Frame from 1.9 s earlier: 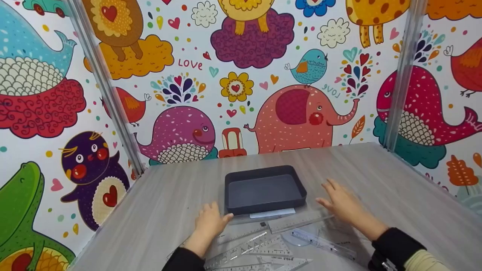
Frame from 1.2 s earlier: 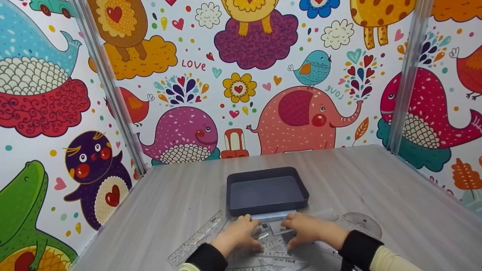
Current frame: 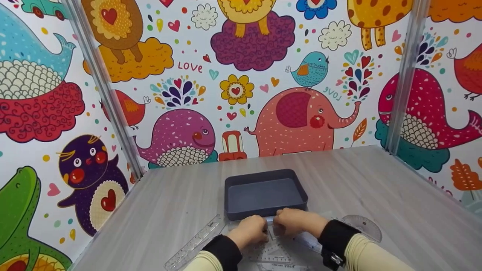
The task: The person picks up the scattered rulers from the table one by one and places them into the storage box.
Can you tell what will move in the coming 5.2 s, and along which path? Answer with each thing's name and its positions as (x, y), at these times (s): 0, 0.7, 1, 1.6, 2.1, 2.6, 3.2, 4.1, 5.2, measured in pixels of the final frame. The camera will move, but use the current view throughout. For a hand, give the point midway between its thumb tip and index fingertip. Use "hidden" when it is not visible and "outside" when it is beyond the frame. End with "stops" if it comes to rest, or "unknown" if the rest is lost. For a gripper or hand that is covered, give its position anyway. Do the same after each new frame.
plain clear straight ruler: (297, 225) (292, 226) (293, 226) (296, 226) (304, 228) (299, 226) (277, 199) (259, 202) (258, 198)
left hand: (265, 240) (273, 236) (276, 238) (277, 236) (277, 233) (272, 234) (251, 204) (237, 205) (238, 203)
right hand: (282, 233) (304, 228) (309, 227) (311, 226) (322, 224) (322, 220) (298, 197) (278, 196) (283, 198)

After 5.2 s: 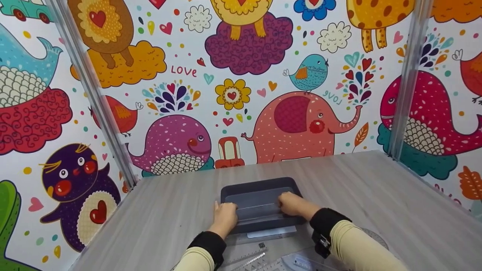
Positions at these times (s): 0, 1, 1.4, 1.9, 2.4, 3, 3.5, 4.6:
clear stencil ruler with shape cutouts: (242, 263) hidden hidden hidden hidden (263, 255) (264, 255) (283, 252)
left hand: (234, 215) (258, 226) (262, 257) (262, 264) (258, 265) (259, 270) (261, 268) (257, 264)
right hand: (283, 210) (278, 220) (283, 262) (280, 270) outside outside (263, 261) (311, 248)

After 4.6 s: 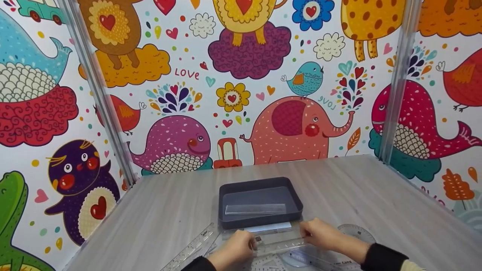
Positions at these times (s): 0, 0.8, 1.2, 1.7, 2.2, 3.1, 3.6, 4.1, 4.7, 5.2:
clear stencil ruler with shape cutouts: (279, 245) (274, 221) (266, 199) (260, 193) (260, 204) (258, 211) stops
left hand: (254, 255) (243, 230) (237, 203) (233, 197) (239, 200) (240, 196) (250, 248) (255, 267) (261, 268) (263, 265)
right hand: (305, 241) (304, 218) (293, 190) (285, 184) (278, 187) (277, 192) (278, 248) (280, 266) (276, 264) (274, 266)

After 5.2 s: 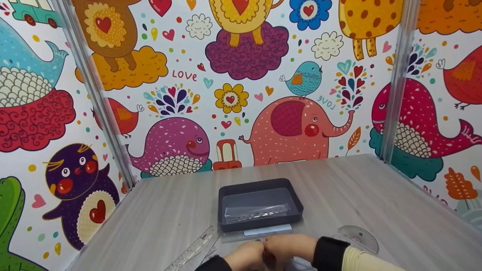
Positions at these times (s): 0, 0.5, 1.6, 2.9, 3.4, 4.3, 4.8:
clear triangular set square: (266, 262) (266, 260) (269, 239) (260, 197) (261, 207) stops
left hand: (262, 268) (265, 270) (263, 247) unknown
right hand: (274, 269) (273, 268) (278, 238) (271, 194) (274, 213) (268, 192) (282, 222)

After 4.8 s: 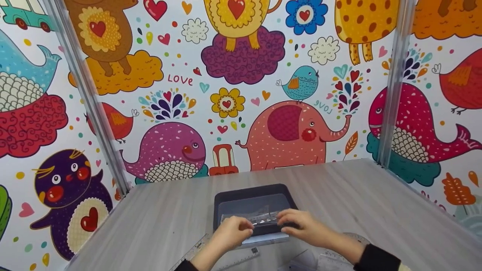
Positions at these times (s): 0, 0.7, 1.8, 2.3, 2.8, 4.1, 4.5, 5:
clear ruler with printed markings: hidden hidden hidden hidden (275, 267) (286, 269) (279, 262) (267, 214)
left hand: (252, 235) outside outside outside outside outside outside (240, 226)
right hand: (279, 231) outside unknown

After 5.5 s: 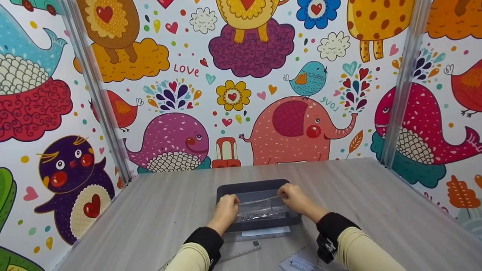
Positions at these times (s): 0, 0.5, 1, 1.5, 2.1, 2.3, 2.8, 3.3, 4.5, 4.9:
clear set square with black lettering: hidden hidden hidden hidden hidden outside outside outside (270, 256) (263, 221)

